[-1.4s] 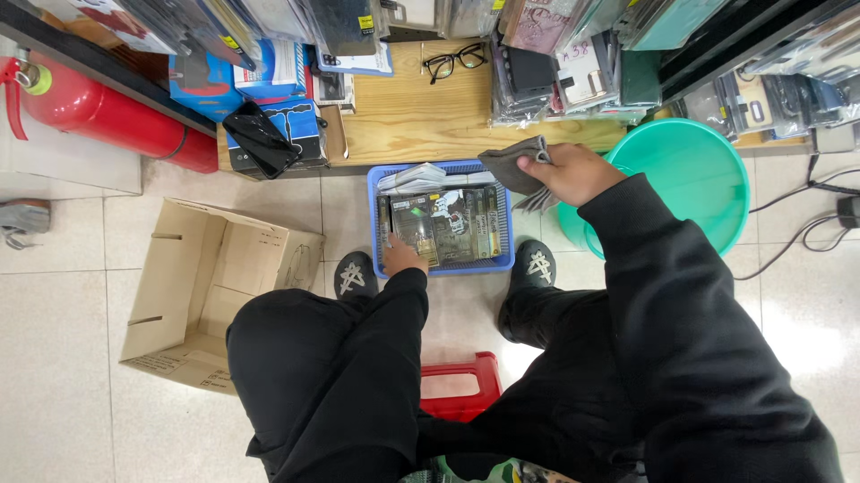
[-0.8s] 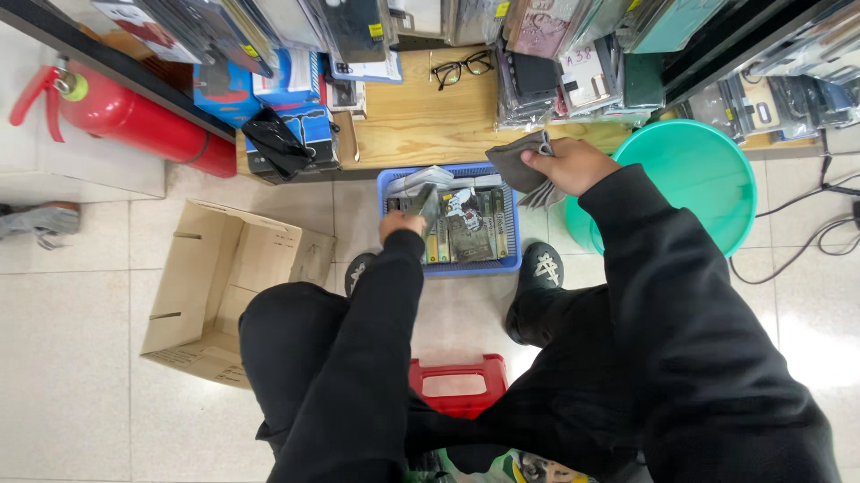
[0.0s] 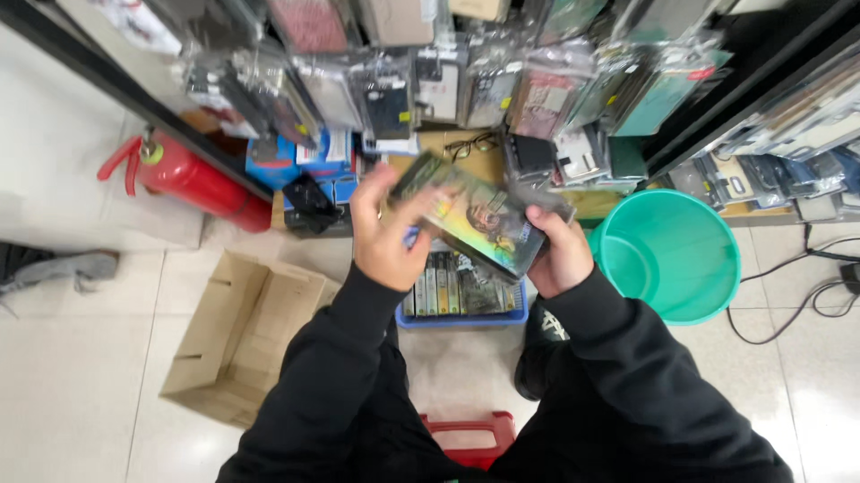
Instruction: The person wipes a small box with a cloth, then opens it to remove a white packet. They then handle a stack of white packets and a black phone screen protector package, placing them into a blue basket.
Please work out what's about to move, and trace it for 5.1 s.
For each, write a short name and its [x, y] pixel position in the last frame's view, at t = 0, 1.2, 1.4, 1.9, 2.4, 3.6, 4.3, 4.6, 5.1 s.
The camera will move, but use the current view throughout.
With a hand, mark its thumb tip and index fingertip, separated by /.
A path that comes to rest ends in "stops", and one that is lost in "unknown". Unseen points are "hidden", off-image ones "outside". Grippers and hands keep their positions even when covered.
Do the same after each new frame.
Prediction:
holographic screen protector box: [470, 215] [429, 243] [449, 274] [408, 223] [431, 244] [443, 257] [418, 237] [419, 237] [450, 273]
grey cleaning cloth: [540, 215] [428, 281] [450, 242] [453, 216] [409, 255] [431, 232] [494, 209] [503, 197] [447, 218]
left hand: [421, 217]/[431, 192] [397, 214]/[451, 215] [417, 225]/[455, 221] [361, 185]/[392, 173] [395, 207]/[440, 201] [413, 202]/[442, 184] [373, 191]/[409, 184] [378, 190]/[413, 185] [426, 214]/[467, 211]
right hand: [528, 210]/[521, 190] [416, 353]/[394, 298] [440, 304]/[421, 249] [456, 261]/[436, 209] [417, 285]/[394, 237] [446, 243]/[429, 190] [536, 174]/[509, 168] [490, 217]/[497, 185] [439, 264]/[429, 211]

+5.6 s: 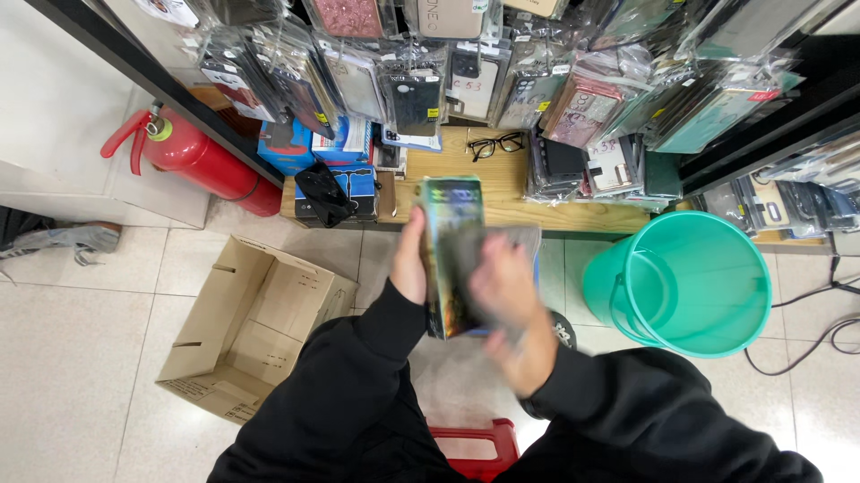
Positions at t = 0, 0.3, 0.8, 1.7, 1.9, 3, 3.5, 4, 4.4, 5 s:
holographic screen protector box: [456, 255] [457, 254] [492, 297] [485, 294] [490, 307] [524, 303] [503, 297] [504, 298] [519, 282] [495, 297]
grey cleaning cloth: [492, 275] [462, 296] [535, 217] [497, 265] [529, 243] [562, 266] [540, 302] [547, 301] [572, 252] [557, 262]
left hand: [416, 210]/[467, 206] [413, 220]/[475, 220] [478, 245]/[515, 260] [464, 236]/[497, 229] [480, 263]/[512, 229] [519, 350]/[530, 253] [511, 336]/[524, 244] [511, 332]/[525, 248] [498, 311]/[523, 241] [494, 294]/[522, 246]
right hand: [494, 341]/[471, 275] [444, 348]/[431, 294] [557, 225]/[534, 187] [474, 327]/[471, 257] [540, 287]/[530, 211] [609, 327]/[540, 266] [572, 387]/[510, 318] [570, 377]/[521, 308] [598, 235]/[548, 220] [567, 279]/[529, 232]

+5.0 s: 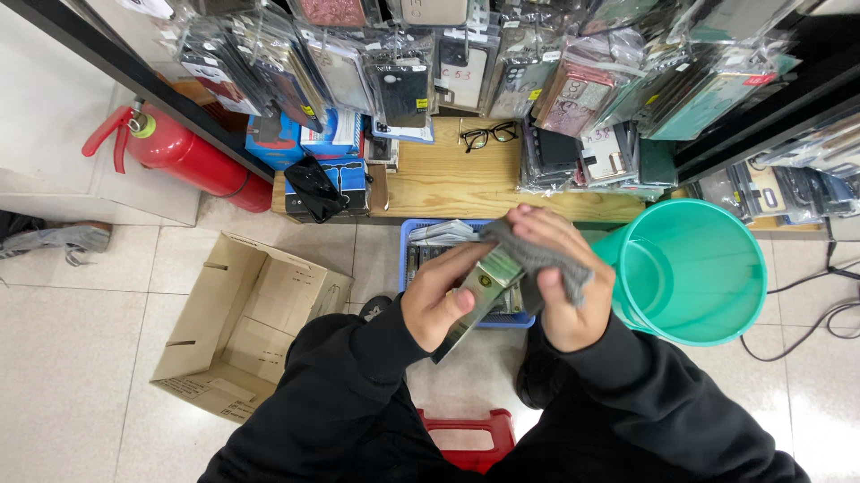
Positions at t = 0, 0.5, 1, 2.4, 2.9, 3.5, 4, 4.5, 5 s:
holographic screen protector box: [480, 295] [420, 233] [479, 306] [464, 279] [442, 258] [474, 284] [413, 231] [478, 266] [486, 274]
grey cleaning cloth: [540, 259] [440, 311] [500, 240] [542, 243] [475, 304] [548, 231] [473, 317] [544, 247] [539, 229]
left hand: [478, 293]/[508, 242] [360, 203]/[434, 186] [463, 258]/[506, 255] [462, 243]/[461, 208] [437, 225]/[447, 200] [463, 247]/[464, 208] [397, 208]/[412, 190] [474, 268]/[446, 201] [493, 281]/[462, 205]
right hand: [549, 277]/[513, 228] [418, 386]/[397, 331] [480, 294]/[473, 228] [584, 239]/[572, 242] [485, 356]/[462, 294] [579, 233]/[560, 240] [493, 383]/[464, 313] [574, 225]/[538, 219] [540, 233]/[533, 208]

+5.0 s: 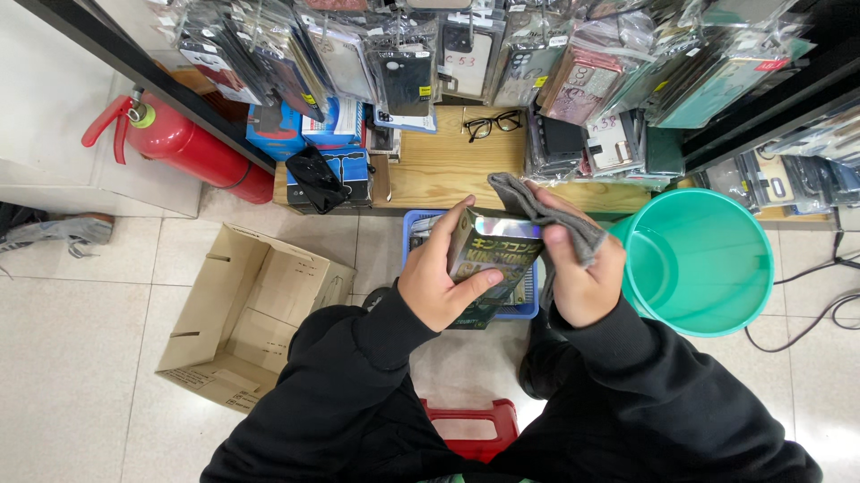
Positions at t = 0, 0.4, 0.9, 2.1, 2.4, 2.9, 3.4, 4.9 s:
holographic screen protector box: [490, 266] [490, 271] [475, 284] [464, 313] [481, 310] [436, 257] [481, 307] [455, 274]
grey cleaning cloth: [546, 220] [545, 225] [543, 237] [482, 249] [527, 221] [446, 296] [525, 218] [524, 233]
left hand: [498, 273]/[466, 196] [500, 274]/[479, 207] [479, 262]/[450, 206] [445, 252]/[491, 234] [473, 260]/[496, 219] [403, 185]/[448, 174] [473, 255]/[490, 218] [398, 201]/[446, 186]
right hand: [546, 224]/[539, 199] [530, 224]/[531, 218] [563, 207]/[527, 203] [469, 323]/[462, 246] [569, 207]/[533, 182] [431, 361]/[414, 296] [541, 214]/[509, 183] [554, 250]/[504, 202]

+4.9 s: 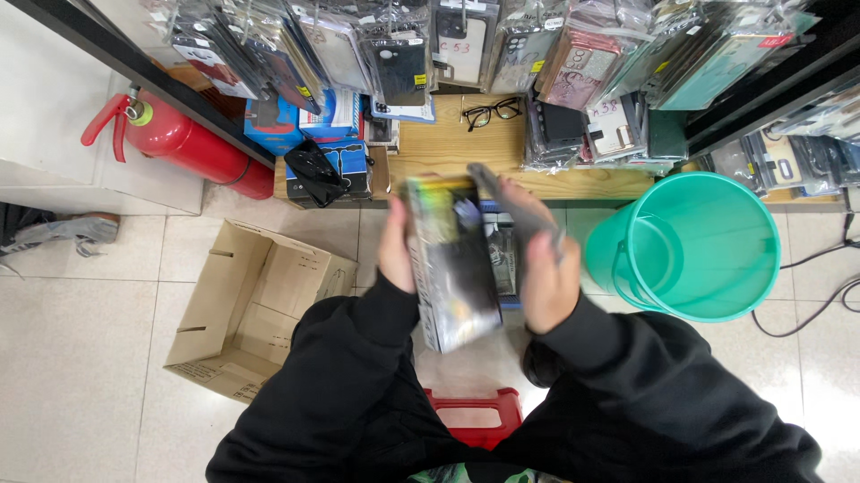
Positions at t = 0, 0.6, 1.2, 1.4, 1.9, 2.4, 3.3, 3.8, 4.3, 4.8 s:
holographic screen protector box: [451, 262] [475, 287] [447, 260] [404, 239] [452, 268] [406, 244] [420, 248] [444, 269] [470, 288] [423, 234]
grey cleaning cloth: [517, 217] [474, 240] [516, 220] [501, 270] [506, 238] [472, 306] [511, 256] [497, 275] [524, 225] [439, 300]
left hand: [392, 189]/[440, 173] [445, 212]/[469, 191] [400, 210]/[457, 186] [354, 189]/[422, 159] [424, 233]/[439, 187] [382, 201]/[391, 170] [380, 205]/[401, 174] [401, 217]/[430, 204] [444, 243]/[460, 183] [341, 188]/[410, 151]
right hand: [546, 234]/[497, 187] [465, 279]/[457, 213] [553, 201]/[548, 205] [543, 309]/[493, 244] [512, 262]/[492, 196] [507, 378]/[453, 308] [540, 240]/[544, 224] [520, 321]/[481, 257] [553, 230]/[515, 188] [416, 379]/[391, 325]

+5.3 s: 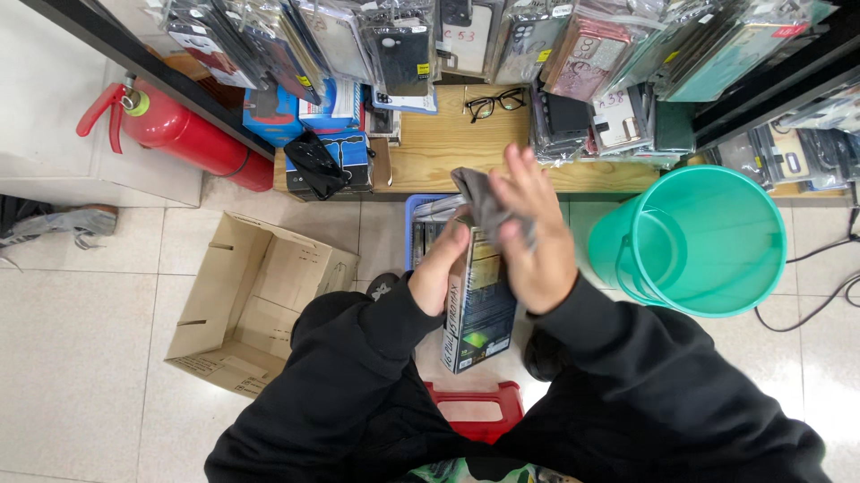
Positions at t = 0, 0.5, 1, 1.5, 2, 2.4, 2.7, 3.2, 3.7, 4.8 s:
holographic screen protector box: [480, 293] [412, 214] [393, 217] [383, 213] [365, 200] [429, 257] [396, 242] [394, 246] [444, 259] [437, 195]
grey cleaning cloth: [486, 204] [535, 230] [459, 245] [496, 225] [476, 275] [503, 234] [477, 287] [476, 286] [507, 234] [547, 253]
left hand: [474, 219]/[485, 188] [356, 169]/[389, 158] [350, 192]/[377, 168] [305, 188]/[322, 166] [311, 238]/[260, 182] [406, 326]/[346, 241] [386, 299]/[316, 237] [414, 293]/[336, 241] [447, 321]/[390, 244] [371, 226]/[328, 146]
right hand: [508, 233]/[492, 172] [560, 282]/[521, 194] [451, 316]/[443, 249] [532, 216]/[506, 225] [528, 246]/[402, 211] [549, 214]/[490, 192] [509, 242]/[444, 215] [494, 234]/[454, 235] [543, 192]/[496, 188] [521, 235]/[531, 205]

